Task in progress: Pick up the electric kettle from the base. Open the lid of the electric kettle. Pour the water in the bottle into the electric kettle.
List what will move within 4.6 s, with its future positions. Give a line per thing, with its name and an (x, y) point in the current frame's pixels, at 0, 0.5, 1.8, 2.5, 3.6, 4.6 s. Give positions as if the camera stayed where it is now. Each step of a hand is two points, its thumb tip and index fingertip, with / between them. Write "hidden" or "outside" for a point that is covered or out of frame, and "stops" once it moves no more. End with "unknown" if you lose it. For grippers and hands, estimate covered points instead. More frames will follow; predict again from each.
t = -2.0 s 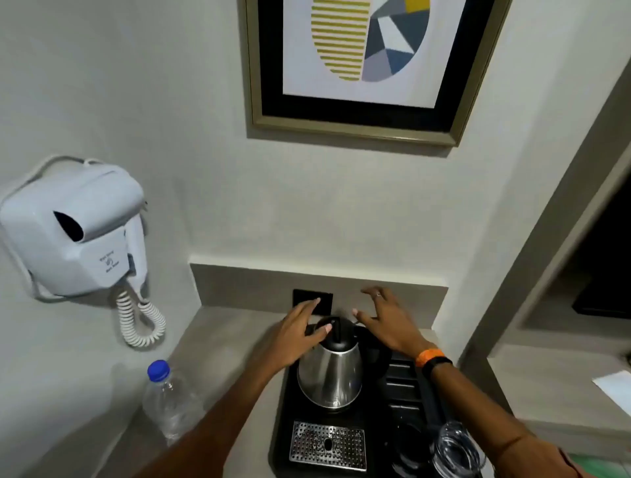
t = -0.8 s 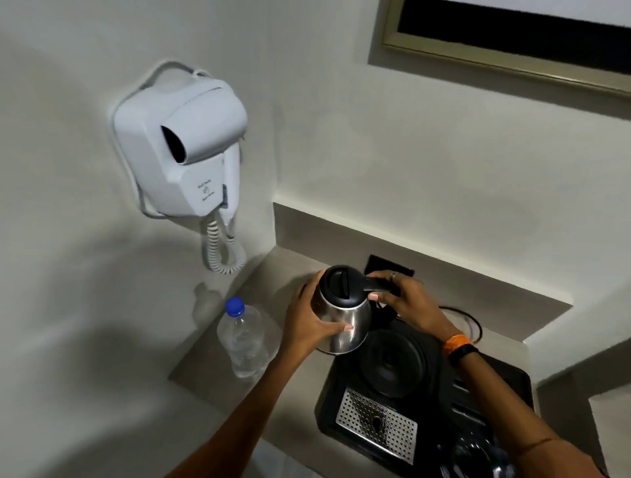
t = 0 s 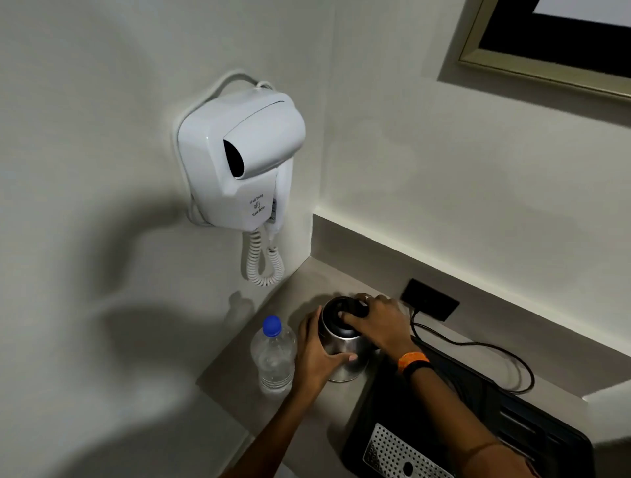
clear plastic water bottle: (275, 358) (275, 358) (280, 359) (279, 347) (251, 325) (249, 331)
left hand: (359, 357)/(320, 309) (362, 350)/(326, 306) (303, 345)/(270, 322) (323, 324)/(317, 298) (324, 336)/(314, 304) (324, 335)/(314, 305)
right hand: (341, 313)/(353, 303) (373, 299)/(366, 312) (384, 300)/(385, 320) (382, 298)/(384, 321) (385, 302)/(388, 322) (386, 303)/(390, 321)

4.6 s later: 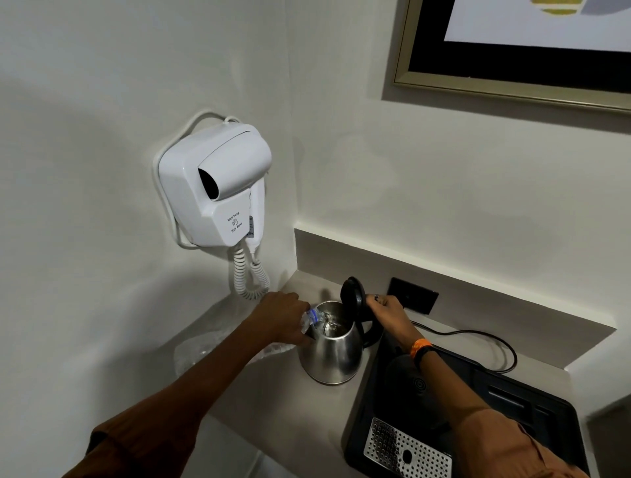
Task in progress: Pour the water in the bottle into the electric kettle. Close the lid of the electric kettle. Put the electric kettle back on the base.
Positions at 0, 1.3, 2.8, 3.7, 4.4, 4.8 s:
steel electric kettle with black lid: (333, 345) (329, 344) (329, 345) (332, 336) (435, 370) (431, 372)
clear plastic water bottle: (242, 343) (274, 366) stops
left hand: (312, 337)/(301, 311) (275, 323)/(262, 306) (246, 327)/(260, 319) (359, 358)/(304, 323) (437, 392)/(401, 328) (430, 392)/(391, 332)
right hand: (367, 301)/(371, 316) (361, 300)/(363, 321) (330, 315)/(337, 299) (376, 328)/(372, 312) (487, 379)/(495, 355) (481, 374)/(489, 351)

